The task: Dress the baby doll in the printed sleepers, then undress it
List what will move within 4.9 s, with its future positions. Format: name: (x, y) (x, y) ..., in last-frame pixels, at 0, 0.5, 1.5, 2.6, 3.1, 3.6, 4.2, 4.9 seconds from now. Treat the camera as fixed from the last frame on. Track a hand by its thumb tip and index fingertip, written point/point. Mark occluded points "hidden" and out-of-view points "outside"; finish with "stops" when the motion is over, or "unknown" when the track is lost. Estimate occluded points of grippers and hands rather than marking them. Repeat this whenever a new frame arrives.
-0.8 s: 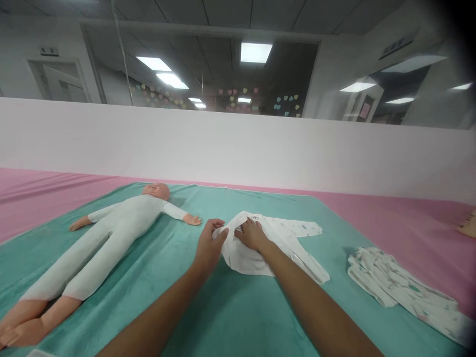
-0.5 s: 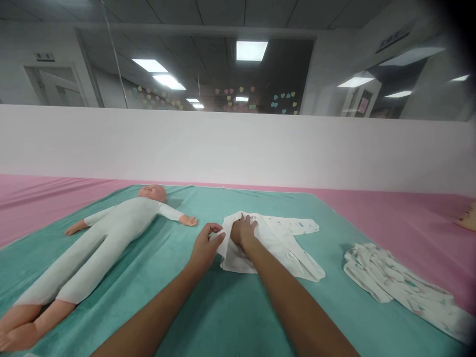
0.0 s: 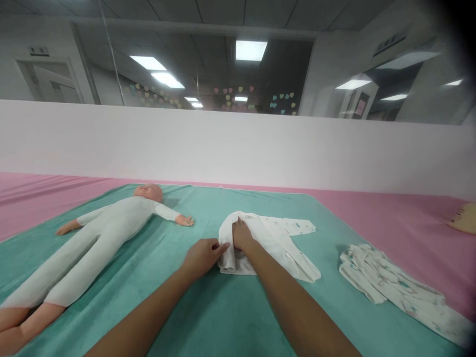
left hand: (227, 242)/(215, 256) (225, 241)/(223, 236) (211, 228)/(211, 228) (221, 235)/(222, 230) (224, 236)/(223, 231) (209, 228)/(207, 230) (211, 235)/(210, 222) (233, 226)/(234, 220)

